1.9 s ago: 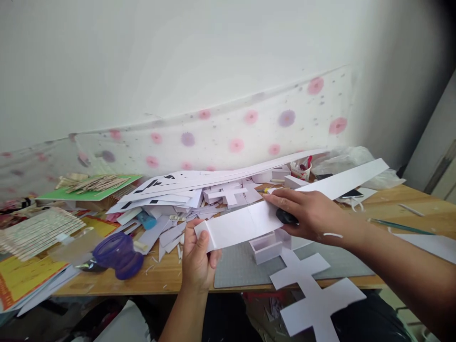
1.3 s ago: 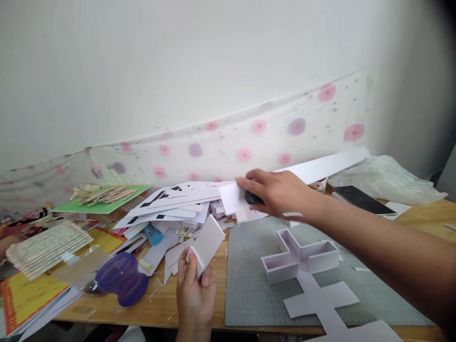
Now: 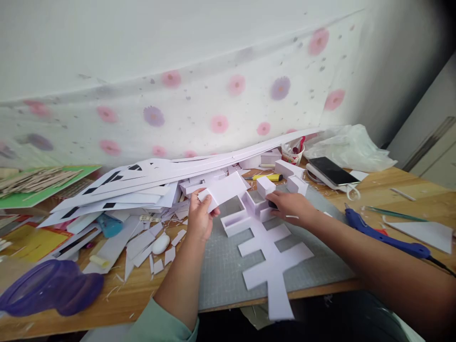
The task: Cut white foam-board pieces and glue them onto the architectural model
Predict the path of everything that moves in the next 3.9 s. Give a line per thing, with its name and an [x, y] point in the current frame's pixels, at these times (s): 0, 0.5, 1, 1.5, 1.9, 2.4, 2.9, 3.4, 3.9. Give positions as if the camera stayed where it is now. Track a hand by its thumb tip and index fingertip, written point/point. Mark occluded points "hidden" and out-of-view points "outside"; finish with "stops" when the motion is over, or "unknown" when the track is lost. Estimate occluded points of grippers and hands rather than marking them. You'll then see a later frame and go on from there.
black utility knife: [273, 203] [252, 213] [256, 214] [259, 215] [258, 214] [258, 214] [258, 215] [256, 216] [261, 220]
rectangular white foam-board piece: [227, 188] [234, 210] [242, 212] stops
small white foam-board tiles: [207, 199] [228, 211] [237, 214] [239, 216] [239, 215] [239, 216] [238, 215] [237, 214] [240, 213]
left hand: [213, 195]/[206, 191] [236, 209]/[231, 203] [234, 211]/[239, 202] [237, 212]/[240, 203] [237, 213]/[239, 203] [236, 213]/[239, 203] [235, 211]/[236, 216] [241, 216]/[235, 219] [236, 219]/[243, 211]
right hand: [274, 210]/[270, 202] [245, 215]/[238, 197] [245, 223]/[240, 201] [248, 224]/[240, 202] [248, 224]/[240, 201] [248, 223]/[240, 201] [249, 221]/[240, 201] [248, 220]/[240, 202] [253, 214]/[243, 209]

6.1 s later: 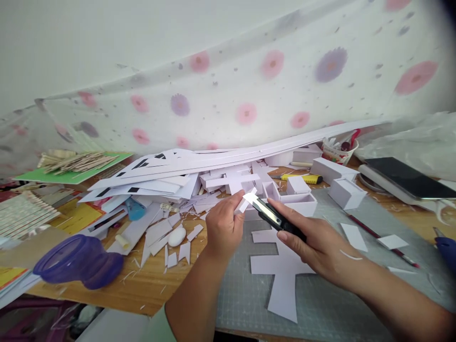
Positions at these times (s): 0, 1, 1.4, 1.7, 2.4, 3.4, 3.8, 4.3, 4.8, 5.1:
black utility knife: [276, 219] [271, 235] [269, 235] [274, 220] [266, 237] [284, 220] [283, 224] stops
right hand: [280, 231]/[267, 201] [275, 246]/[258, 211] [275, 247]/[257, 212] [278, 234]/[265, 203] [274, 251]/[256, 214] [280, 240]/[265, 212] [280, 232]/[268, 203] [276, 229]/[271, 218] stops

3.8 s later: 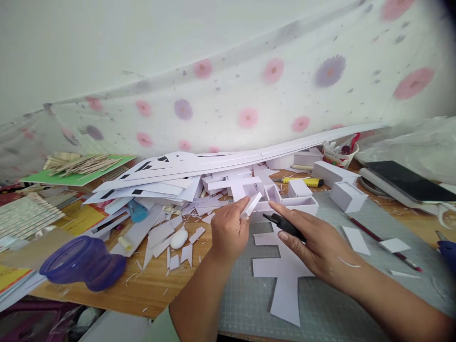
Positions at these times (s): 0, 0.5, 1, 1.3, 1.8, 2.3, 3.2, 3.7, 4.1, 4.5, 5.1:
black utility knife: [284, 226] [281, 223] [281, 227] [281, 226] [283, 218] [284, 216] [291, 206] [307, 224] [310, 223] [310, 226] [312, 221]
rectangular white foam-board piece: [252, 204] [256, 205] [257, 206] [256, 206] [255, 209] [256, 209] [254, 208] [274, 238] [282, 244] [286, 251] [304, 264]
left hand: [247, 211]/[250, 199] [247, 213]/[253, 200] [248, 214]/[253, 201] [248, 215]/[253, 202] [250, 215]/[254, 201] [250, 215]/[254, 202] [254, 214]/[254, 203] [278, 222]/[283, 219] [271, 221]/[268, 210] [241, 201]/[245, 216] [273, 220]/[264, 226]
right hand: [281, 234]/[270, 205] [278, 232]/[273, 220] [277, 232]/[274, 225] [278, 231]/[276, 223] [280, 225]/[280, 220] [280, 222]/[280, 218] [287, 210]/[285, 212] [283, 217]/[286, 214] [287, 217]/[292, 213] [287, 217]/[291, 212] [292, 219]/[289, 216]

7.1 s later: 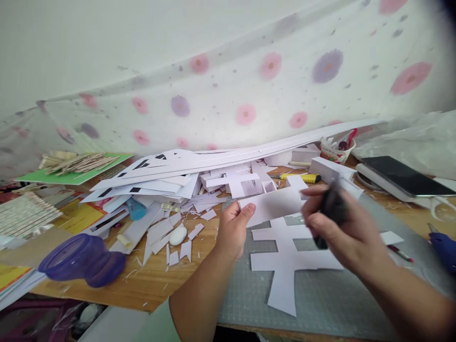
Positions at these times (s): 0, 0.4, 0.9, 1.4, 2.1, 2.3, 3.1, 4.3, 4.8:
black utility knife: [329, 211] [291, 251] [292, 251] [291, 251] [289, 254] [289, 255] [290, 252] [299, 222] [304, 212]
rectangular white foam-board piece: [274, 203] [277, 197] [277, 197] [276, 197] [274, 192] [267, 191] [239, 180] [281, 226] [276, 212]
small white foam-board tiles: [247, 211] [246, 208] [246, 209] [246, 209] [241, 207] [239, 206] [219, 200] [259, 230] [243, 212]
left hand: [254, 204]/[256, 201] [250, 205]/[253, 205] [250, 206]/[253, 207] [250, 206]/[253, 205] [246, 206]/[247, 205] [243, 204]/[244, 203] [220, 192]/[222, 190] [259, 221]/[268, 218] [246, 201]/[246, 201]
right hand: [306, 215]/[302, 198] [273, 222]/[263, 237] [273, 222]/[263, 237] [273, 223]/[265, 238] [268, 225]/[266, 242] [266, 227]/[264, 243] [267, 224]/[269, 233] [282, 208]/[281, 210] [283, 202]/[284, 197]

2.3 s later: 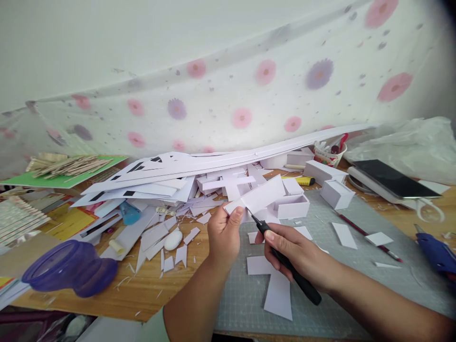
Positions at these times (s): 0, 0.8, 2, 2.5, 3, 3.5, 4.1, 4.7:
black utility knife: [286, 258] [286, 255] [295, 225] [299, 215] [299, 217] [379, 181] [340, 200] [293, 222]
rectangular white foam-board piece: [264, 194] [237, 183] [276, 229] [272, 215] [267, 219] [344, 167] [343, 174] [342, 184]
small white foam-board tiles: [236, 209] [216, 203] [256, 233] [240, 215] [234, 218] [239, 209] [249, 217] [265, 230]
left hand: [240, 207]/[241, 206] [217, 195]/[219, 193] [256, 224]/[265, 221] [243, 204]/[243, 204] [235, 203]/[235, 207] [241, 199]/[240, 204] [248, 203]/[250, 218] [263, 210]/[275, 226]
right hand: [263, 230]/[261, 247] [264, 227]/[266, 236] [279, 211]/[277, 213] [279, 205]/[281, 200] [278, 208]/[280, 202] [352, 165]/[354, 164] unknown

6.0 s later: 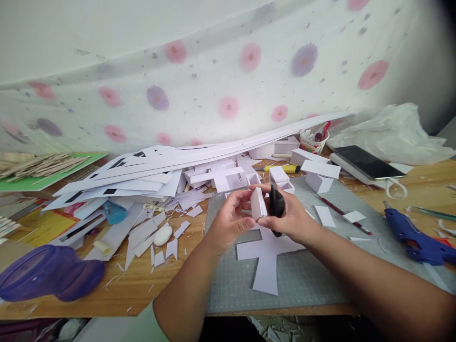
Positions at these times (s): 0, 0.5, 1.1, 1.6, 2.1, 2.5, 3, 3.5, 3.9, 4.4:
black utility knife: [276, 206] [276, 207] [278, 204] [279, 206] [276, 209] [276, 213] [274, 216] [273, 218] [274, 221] [273, 217]
small white foam-board tiles: [258, 205] [258, 207] [257, 208] [256, 209] [252, 213] stops
left hand: [253, 213]/[252, 195] [265, 224]/[255, 194] [264, 225]/[253, 193] [267, 230]/[251, 192] [269, 234]/[256, 197] [264, 233]/[255, 199] [266, 234]/[257, 198] [262, 221]/[256, 198] [271, 229]/[260, 196] [268, 227]/[259, 199]
right hand: [255, 222]/[250, 191] [257, 225]/[249, 192] [255, 227]/[250, 192] [259, 214]/[254, 198] [256, 214]/[254, 205] [254, 214]/[250, 205] [253, 213]/[251, 207] [254, 218]/[253, 206] stops

